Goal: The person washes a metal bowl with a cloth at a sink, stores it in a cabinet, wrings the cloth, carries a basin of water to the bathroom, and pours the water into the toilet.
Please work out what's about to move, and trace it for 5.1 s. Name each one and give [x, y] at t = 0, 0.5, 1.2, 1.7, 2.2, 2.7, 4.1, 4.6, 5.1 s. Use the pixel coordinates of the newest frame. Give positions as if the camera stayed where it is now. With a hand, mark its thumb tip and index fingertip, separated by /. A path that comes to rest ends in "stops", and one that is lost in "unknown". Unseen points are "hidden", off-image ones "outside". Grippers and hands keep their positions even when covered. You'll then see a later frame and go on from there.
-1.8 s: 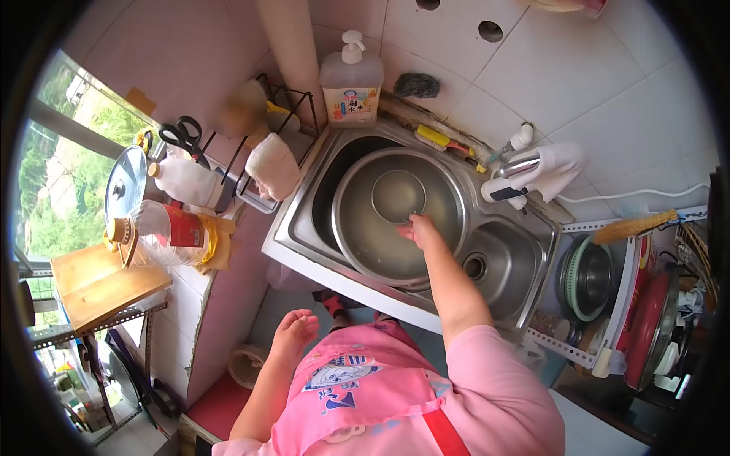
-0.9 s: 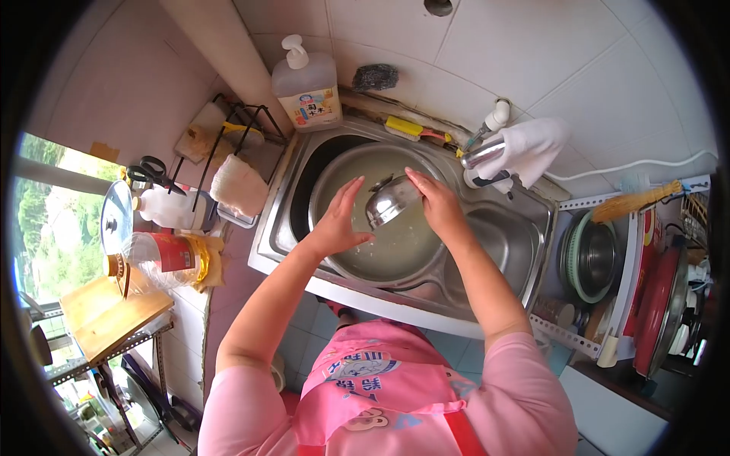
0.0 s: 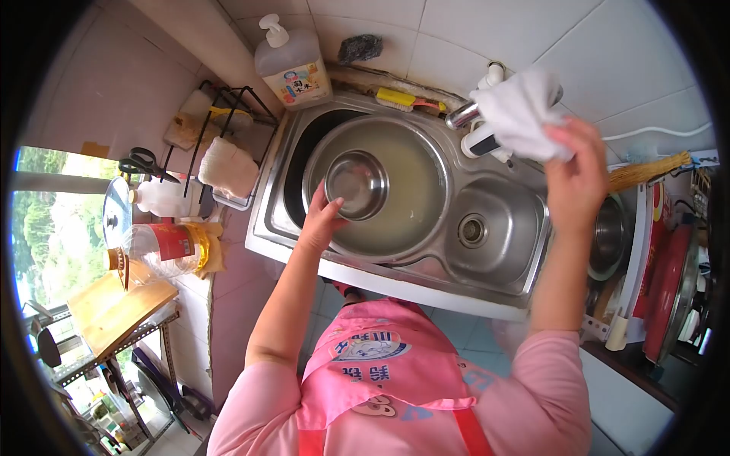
small metal bowl: [356, 186] [346, 181] [377, 183] [379, 176] [385, 174] [386, 184] [374, 185] [402, 196] [390, 183]
white dishcloth: [521, 114] [393, 194] [379, 179] [358, 167] [376, 189] [375, 206] [396, 183] [406, 173] [401, 183]
left hand: [341, 198]/[335, 177] [349, 199]/[321, 171] [366, 184]/[354, 172] [357, 168]/[353, 165] [374, 180]/[362, 173] [370, 192]/[364, 185] [377, 196]/[382, 192] [387, 201]/[393, 208] [390, 220]/[393, 214]
right hand: [550, 151]/[550, 127] [401, 188]/[403, 165] [379, 181]/[382, 171] [358, 172]/[354, 179] [382, 200]/[378, 196] [381, 220]/[376, 213] [400, 196]/[396, 168] [416, 157]/[403, 157] [425, 174]/[402, 165]

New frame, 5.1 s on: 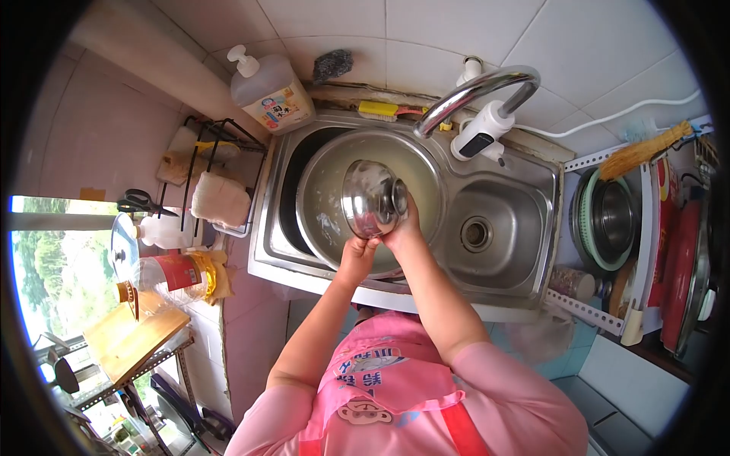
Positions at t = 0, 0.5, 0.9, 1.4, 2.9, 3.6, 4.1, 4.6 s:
small metal bowl: [373, 199] [355, 209] [353, 213] [343, 231] [412, 211] [423, 174] [414, 175] [430, 199]
white dishcloth: [386, 198] [383, 207] [376, 200] [369, 212] [406, 245] stops
left hand: [377, 237]/[379, 231] [323, 205]/[345, 192] [349, 215]/[361, 212] [331, 238]/[343, 231] [401, 181]/[409, 192] [393, 157]/[398, 164] [394, 191]/[396, 180] [393, 196]/[414, 194]
right hand: [407, 186]/[383, 180] [386, 200]/[383, 195] [374, 200]/[375, 197] [370, 195]/[371, 200] [413, 169]/[417, 172] [455, 161]/[446, 179] [408, 222]/[419, 218] [492, 186]/[492, 183]

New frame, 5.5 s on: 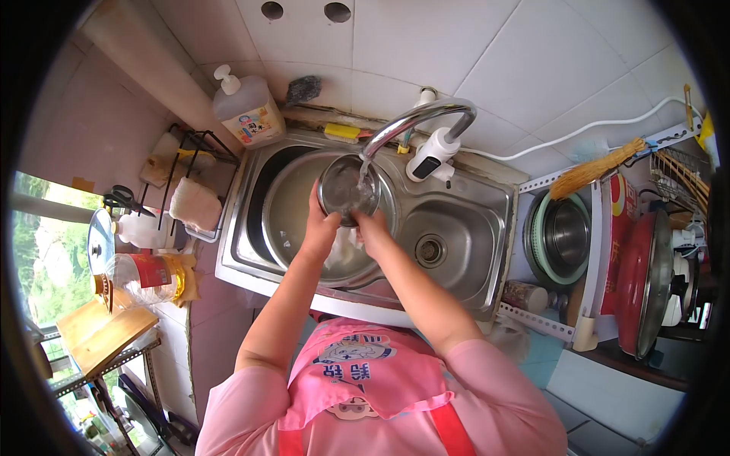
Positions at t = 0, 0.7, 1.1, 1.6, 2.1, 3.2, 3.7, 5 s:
small metal bowl: [349, 189] [352, 191] [382, 176] [344, 244] [311, 252] [285, 245] [314, 246] [332, 252]
left hand: [337, 213]/[317, 181] [350, 193]/[351, 187] [362, 168]/[367, 160] [323, 271]/[327, 213] [286, 282]/[303, 254] [286, 284]/[280, 270] [304, 271]/[319, 245] [311, 270]/[331, 258]
right hand: [351, 210]/[353, 214] [380, 197]/[382, 183] [407, 183]/[413, 164] [375, 228]/[367, 210] [350, 236]/[339, 212] [340, 276]/[346, 249] [352, 262]/[358, 237] [406, 311]/[423, 297]

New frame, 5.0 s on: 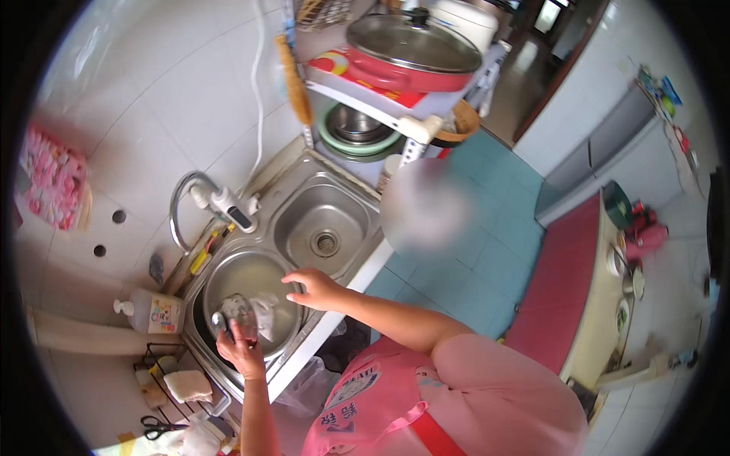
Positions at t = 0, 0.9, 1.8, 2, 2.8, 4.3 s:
small metal bowl: [236, 319] [568, 244] [598, 176] [602, 173] [593, 166] [592, 219]
red cabinet door: [547, 294] [547, 294] [547, 294] [547, 294] [606, 186] [594, 178]
red cabinet door: [574, 234] [574, 234] [574, 234] [574, 234] [574, 234] [587, 167]
left hand: [249, 340]/[230, 321] [566, 240]/[561, 234] [596, 167]/[594, 169] [600, 165]/[597, 167] [592, 158]/[590, 162] [585, 169]/[588, 165]
right hand: [290, 295]/[286, 278] [587, 245]/[584, 239] [609, 199]/[610, 203] [603, 207]/[609, 211] [596, 199]/[600, 203] [596, 224]/[595, 223]

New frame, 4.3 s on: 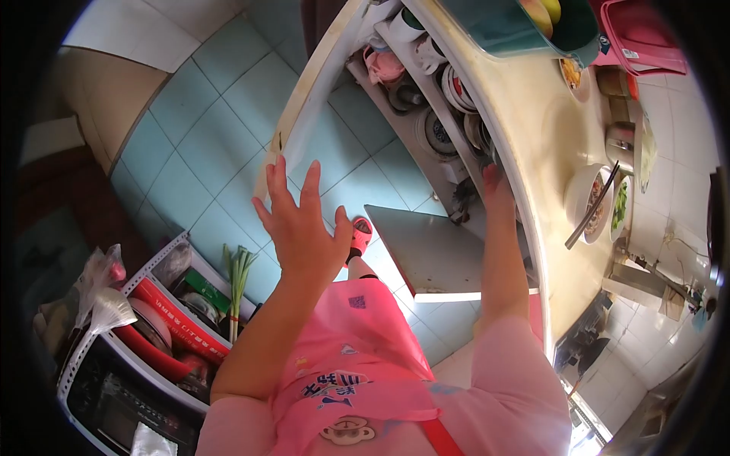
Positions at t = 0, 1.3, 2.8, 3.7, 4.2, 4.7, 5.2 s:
red cabinet door: [428, 253] [477, 267] [482, 198] stops
red cabinet door: [314, 91] [388, 82] [448, 65] stops
left hand: [336, 210]/[316, 163] [512, 207]/[492, 149] outside outside outside stops
right hand: [510, 163]/[505, 160] [471, 324]/[463, 317] outside outside outside outside outside

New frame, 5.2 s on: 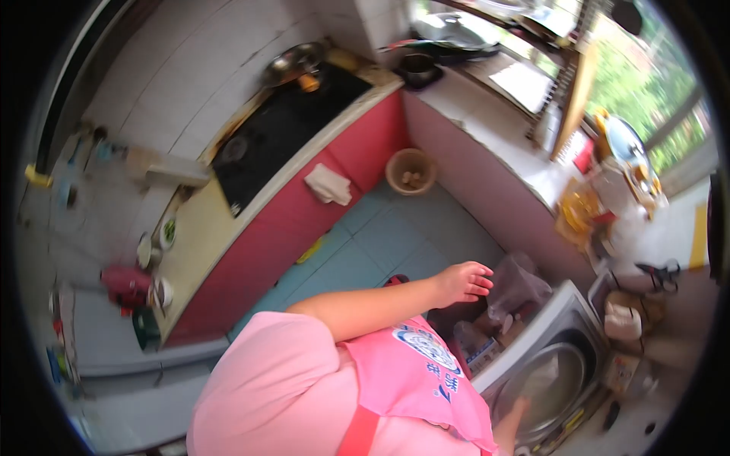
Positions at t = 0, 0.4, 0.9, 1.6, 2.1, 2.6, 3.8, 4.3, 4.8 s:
white dishcloth: [544, 374] [556, 363] [601, 407] [592, 388] [589, 396] [583, 415] hidden hidden [590, 361]
left hand: [482, 270]/[490, 274] [561, 286]/[563, 294] [588, 353]/[582, 356] [604, 372]/[602, 384] [598, 393]/[598, 395] [586, 417]/[587, 417] [577, 401]/[568, 400] [579, 396]/[569, 395] [608, 342]/[603, 358]
right hand: [519, 394]/[521, 394] [547, 384]/[546, 384] [614, 422]/[617, 416] [589, 403]/[588, 404] [584, 403]/[588, 404] [591, 408]/[596, 400] [565, 394]/[562, 387] [566, 390]/[563, 382] [564, 396]/[573, 398]

